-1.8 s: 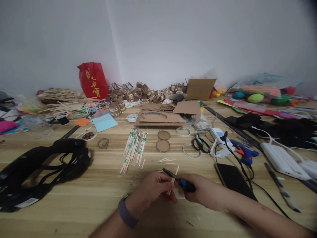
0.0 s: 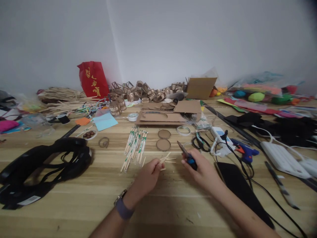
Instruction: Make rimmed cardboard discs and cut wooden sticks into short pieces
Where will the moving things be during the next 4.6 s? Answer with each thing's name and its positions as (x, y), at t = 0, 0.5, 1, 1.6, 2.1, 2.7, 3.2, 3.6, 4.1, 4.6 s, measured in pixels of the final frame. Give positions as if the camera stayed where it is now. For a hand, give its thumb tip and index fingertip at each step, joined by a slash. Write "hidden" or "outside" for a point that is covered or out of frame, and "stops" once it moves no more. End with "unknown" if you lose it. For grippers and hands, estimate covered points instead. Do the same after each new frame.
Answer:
blue-handled pliers: (190, 159) (174, 163) (174, 167) (170, 173) (181, 161) (161, 174) (168, 174) (183, 165) (174, 172) (183, 162)
partly cut wooden stick: (165, 158) (165, 170) (168, 176) hidden hidden (173, 162) stops
short wooden stick piece: (168, 179) (168, 178) (167, 177) hidden hidden hidden hidden (177, 165) stops
short wooden measuring stick: (144, 161) (144, 161) (144, 161) (144, 161) hidden hidden (145, 160) (156, 152) hidden hidden
left hand: (161, 163)/(163, 170) (165, 171)/(166, 178) (173, 170)/(171, 176) (165, 166)/(167, 171) (160, 160)/(161, 161) (143, 157)/(139, 159) (145, 162)/(141, 165) (157, 153)/(154, 158) (141, 155)/(139, 157) (140, 159)/(139, 162)
right hand: (181, 162)/(180, 160) (174, 164)/(174, 166) (170, 172)/(165, 166) (165, 179)/(161, 162) (176, 163)/(174, 156) (167, 179)/(158, 172) (171, 181)/(160, 170) (183, 170)/(176, 160) (177, 176)/(171, 168) (183, 165)/(179, 159)

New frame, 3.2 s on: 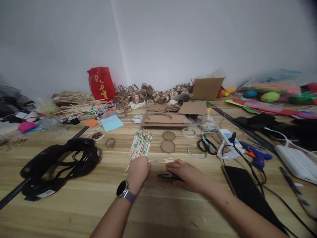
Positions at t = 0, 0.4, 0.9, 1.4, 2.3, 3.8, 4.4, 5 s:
blue-handled pliers: (172, 176) (187, 167) (178, 174) (187, 164) (210, 163) hidden (180, 181) (170, 179)
short wooden measuring stick: (149, 161) (160, 153) hidden hidden hidden hidden (158, 155) (158, 154)
green-printed chopstick wrapper: hidden hidden hidden hidden (194, 170) hidden hidden (264, 165)
wooden chopstick: hidden hidden hidden hidden hidden (157, 174) (165, 184) (166, 184)
wooden chopstick: hidden hidden hidden hidden hidden (158, 176) (166, 185) (167, 186)
left hand: (149, 163)/(145, 166) (161, 154)/(158, 159) (146, 156)/(143, 158) (144, 160)/(143, 163) (184, 185)/(180, 197) (151, 152)/(152, 156) (162, 158)/(162, 166) (162, 158)/(163, 167)
right hand: (175, 183)/(164, 171) (187, 172)/(180, 162) (181, 179)/(175, 170) (187, 167)/(183, 161) (202, 150)/(203, 159) unknown

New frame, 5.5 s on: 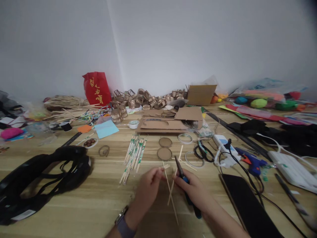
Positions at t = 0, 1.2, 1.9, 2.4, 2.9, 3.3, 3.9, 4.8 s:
blue-handled pliers: (185, 181) (175, 181) (178, 189) (178, 190) (179, 188) (178, 197) (182, 180) (179, 189)
short wooden measuring stick: hidden hidden hidden hidden hidden hidden (155, 171) (164, 187)
wooden chopstick: (175, 176) (151, 161) (150, 158) (154, 160) (151, 158) (161, 160) (157, 153) (173, 168)
left hand: (160, 169)/(165, 175) (165, 173)/(169, 178) (166, 173)/(170, 176) (165, 172)/(167, 173) (164, 171)/(166, 173) (168, 177)/(172, 183) (162, 170)/(160, 177) (173, 187)/(170, 195)
right hand: (173, 175)/(176, 181) (169, 185)/(167, 174) (165, 182)/(164, 186) (165, 185)/(163, 182) (166, 185)/(167, 183) (170, 199)/(167, 192) (186, 195)/(180, 191) (187, 208)/(178, 202)

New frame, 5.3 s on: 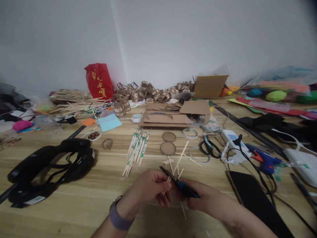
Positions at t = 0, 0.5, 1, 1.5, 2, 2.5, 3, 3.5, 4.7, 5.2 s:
blue-handled pliers: (183, 186) (183, 187) (182, 187) (183, 186) (183, 186) (182, 186) (181, 183) (184, 175) (180, 187) (177, 190)
wooden chopstick: (177, 164) (179, 164) (180, 164) (180, 164) (180, 165) (181, 164) (183, 151) (199, 167) (199, 167) (172, 159)
left hand: (177, 185)/(172, 193) (177, 186)/(171, 193) (176, 186)/(170, 192) (174, 180)/(171, 188) (175, 180)/(169, 190) (175, 180)/(168, 192) (170, 173)/(167, 183) (172, 180)/(174, 187) (174, 191)/(182, 193) (176, 177)/(177, 181)
right hand: (191, 206)/(181, 198) (191, 206)/(181, 198) (184, 198)/(172, 193) (190, 205)/(177, 195) (190, 206)/(177, 196) (188, 204)/(176, 195) (182, 198)/(173, 188) (183, 178)/(180, 174) (188, 195)/(173, 175) (179, 195)/(168, 178)

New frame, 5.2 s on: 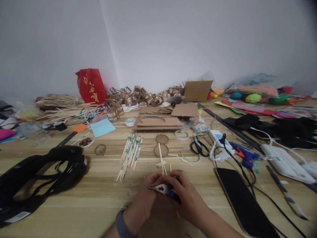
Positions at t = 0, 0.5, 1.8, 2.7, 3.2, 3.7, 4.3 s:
blue-handled pliers: (169, 191) (176, 182) (178, 188) (177, 189) (178, 188) (176, 187) (175, 185)
wooden chopstick: (161, 159) (160, 158) (170, 175) (169, 173) (170, 171) (170, 171) (169, 164)
left hand: (168, 178)/(169, 181) (168, 176)/(169, 183) (170, 191)/(173, 199) (168, 189)/(166, 199) (169, 185)/(170, 196) (167, 186)/(170, 198) (164, 178)/(165, 189)
right hand: (172, 195)/(161, 180) (171, 187)/(166, 175) (185, 206)/(173, 199) (176, 197)/(166, 194) (182, 206)/(169, 195) (181, 205)/(171, 198) (174, 197)/(165, 188)

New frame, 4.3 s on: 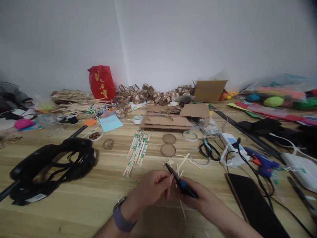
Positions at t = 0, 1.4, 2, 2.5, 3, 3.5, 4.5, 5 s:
blue-handled pliers: (183, 185) (184, 180) (180, 187) (182, 183) (183, 181) (191, 185) (188, 191) (187, 191)
short wooden measuring stick: hidden hidden hidden hidden hidden (166, 175) (174, 190) (173, 188)
wooden chopstick: (182, 164) hidden (172, 171) (170, 168) (172, 170) (168, 170) (177, 184) (177, 182)
left hand: (172, 178)/(173, 189) (164, 172)/(166, 176) (173, 190)/(175, 193) (176, 176)/(175, 183) (180, 179)/(180, 185) (171, 178)/(171, 179) (179, 195)/(180, 198) (177, 193)/(178, 199)
right hand: (182, 197)/(172, 187) (182, 185)/(177, 181) (186, 196)/(172, 174) (178, 188)/(174, 173) (177, 189)/(175, 171) (189, 198)/(187, 195) (186, 204)/(180, 199) (182, 198)/(177, 198)

